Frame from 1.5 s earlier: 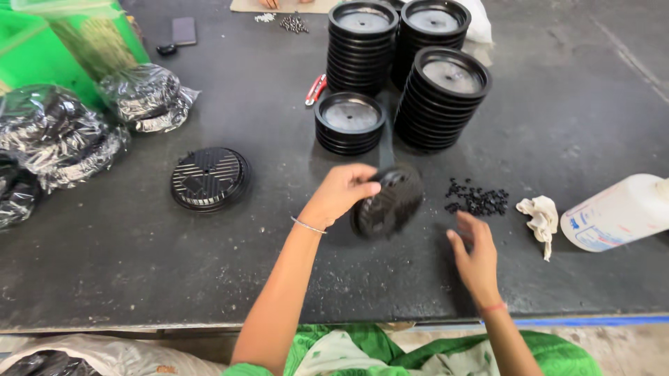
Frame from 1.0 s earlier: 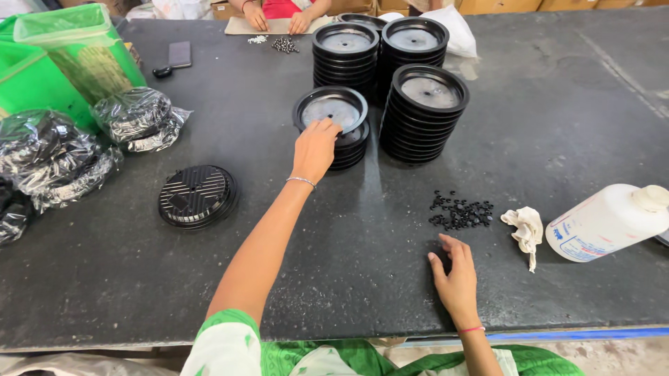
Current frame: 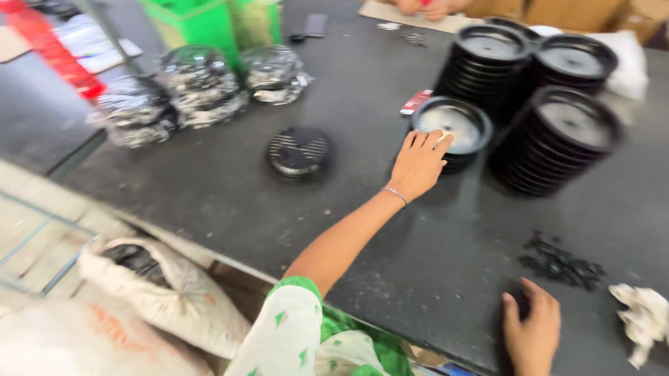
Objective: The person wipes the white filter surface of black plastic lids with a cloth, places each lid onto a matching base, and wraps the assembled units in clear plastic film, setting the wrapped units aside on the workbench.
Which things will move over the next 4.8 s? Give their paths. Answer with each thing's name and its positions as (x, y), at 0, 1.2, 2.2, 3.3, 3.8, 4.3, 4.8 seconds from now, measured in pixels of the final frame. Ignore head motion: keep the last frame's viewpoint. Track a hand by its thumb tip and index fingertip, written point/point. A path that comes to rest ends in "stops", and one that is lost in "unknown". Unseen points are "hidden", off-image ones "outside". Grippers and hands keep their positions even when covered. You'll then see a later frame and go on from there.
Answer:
black plastic lid with white filter: (298, 151) (294, 160) (425, 245) stops
white cloth: (642, 317) (642, 317) outside hidden outside outside outside
left hand: (439, 161)/(445, 139) (261, 151)/(257, 144) (392, 201)/(395, 192) (390, 188)/(393, 183) (388, 187)/(392, 183) (390, 188)/(394, 183) (401, 206)/(399, 199)
right hand: (507, 296)/(525, 281) (505, 299)/(520, 285) outside outside outside outside (664, 274)/(664, 275)

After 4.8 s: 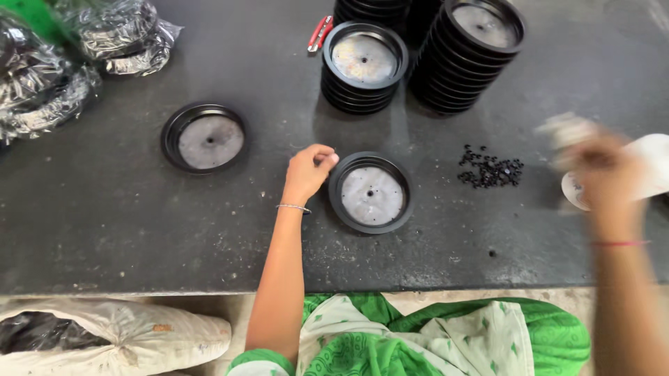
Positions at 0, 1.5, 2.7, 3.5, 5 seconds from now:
black plastic lid with white filter: (370, 192) (378, 197) (370, 195) (371, 189) (391, 183)
white cloth: (567, 136) (328, 183) (375, 161) (398, 240) (556, 208)
left hand: (334, 159)/(329, 151) (337, 156)/(340, 160) (356, 166)/(351, 159) (340, 151)/(335, 144) (358, 151)/(354, 153)
right hand: (563, 152)/(563, 153) (349, 192)/(330, 183) (391, 159)/(373, 156) (411, 248)/(403, 232) (518, 203)/(526, 190)

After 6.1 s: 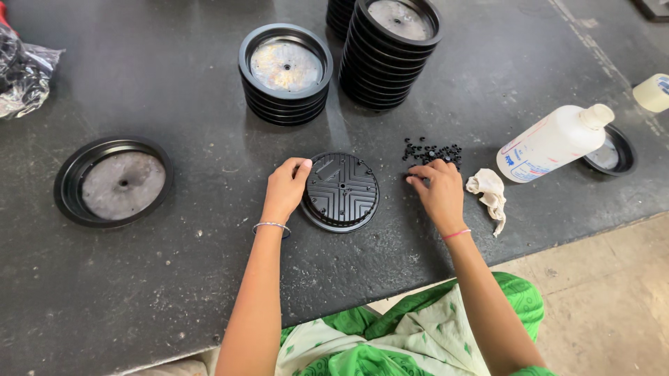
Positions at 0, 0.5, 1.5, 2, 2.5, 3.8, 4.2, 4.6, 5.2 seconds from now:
right hand: (410, 180)/(412, 172) (364, 184)/(364, 173) (340, 184)/(335, 176) (348, 187)/(344, 179) (350, 188)/(346, 181) (349, 186)/(332, 145) (350, 189)/(330, 149) (347, 190)/(325, 147) (344, 184)/(335, 136)

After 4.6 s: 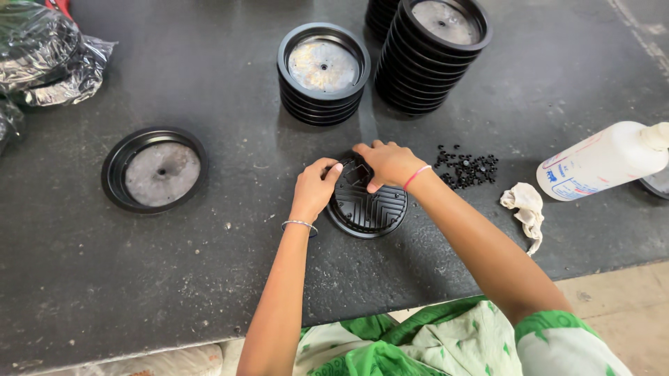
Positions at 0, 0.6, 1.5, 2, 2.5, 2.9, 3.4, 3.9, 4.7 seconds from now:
black plastic lid with white filter: (367, 195) (363, 191) (389, 52) (317, 47) (320, 55) stops
black plastic lid with white filter: (155, 169) (155, 169) (155, 169) (155, 169) (155, 169) (147, 167) (335, 202) (373, 225) (366, 222)
white cloth: (525, 209) (525, 209) (525, 209) (525, 209) (525, 209) (525, 209) (525, 209) (513, 186) (349, 184)
left hand: (339, 166)/(336, 165) (335, 161)/(335, 163) (360, 103)/(362, 82) (317, 85)/(327, 78) (307, 116)/(308, 85) (201, 170)/(189, 154) (353, 238)/(354, 220) (386, 275)/(379, 247) (404, 261)/(393, 241)
right hand: (374, 193)/(355, 148) (372, 187)/(367, 138) (449, 217)/(453, 203) (446, 215)/(449, 202) (447, 210)/(451, 201) (443, 202)/(444, 195) (481, 218)/(479, 210) (512, 194)/(513, 182) (371, 187)/(356, 182)

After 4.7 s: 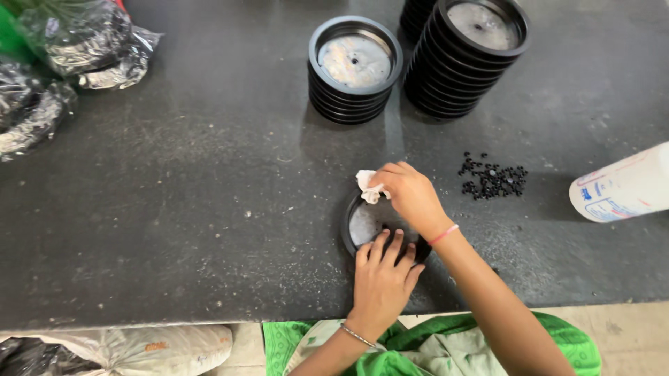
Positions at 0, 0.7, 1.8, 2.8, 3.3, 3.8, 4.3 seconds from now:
white cloth: (371, 185) (329, 222) (332, 230) (394, 283) (417, 197) (419, 245) (392, 274)
left hand: (421, 268)/(411, 246) (418, 263)/(414, 242) (352, 265)/(362, 257) (360, 194)/(363, 177) (383, 210)/(390, 200) (376, 221)/(388, 201) (389, 215)/(394, 203)
right hand: (393, 190)/(378, 184) (353, 225)/(337, 219) (350, 234)/(336, 229) (412, 273)/(396, 281) (435, 198)/(421, 197) (431, 258)/(419, 242) (409, 276)/(403, 260)

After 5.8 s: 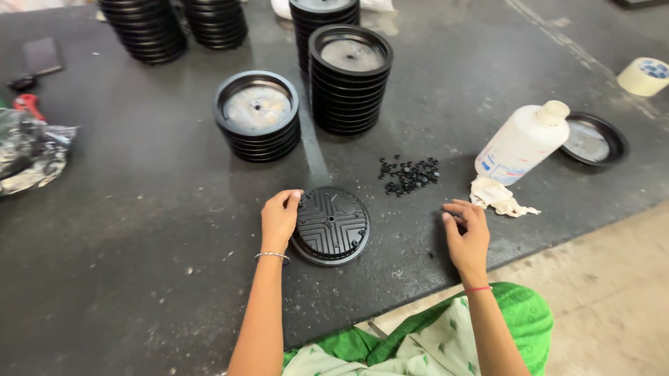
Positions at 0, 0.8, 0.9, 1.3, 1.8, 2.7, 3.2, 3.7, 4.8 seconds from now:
right hand: (447, 216)/(448, 207) (417, 164)/(440, 145) (404, 168)/(424, 146) (380, 215)/(387, 183) (419, 200)/(419, 192) (359, 215)/(357, 205) (344, 221)/(342, 212) stops

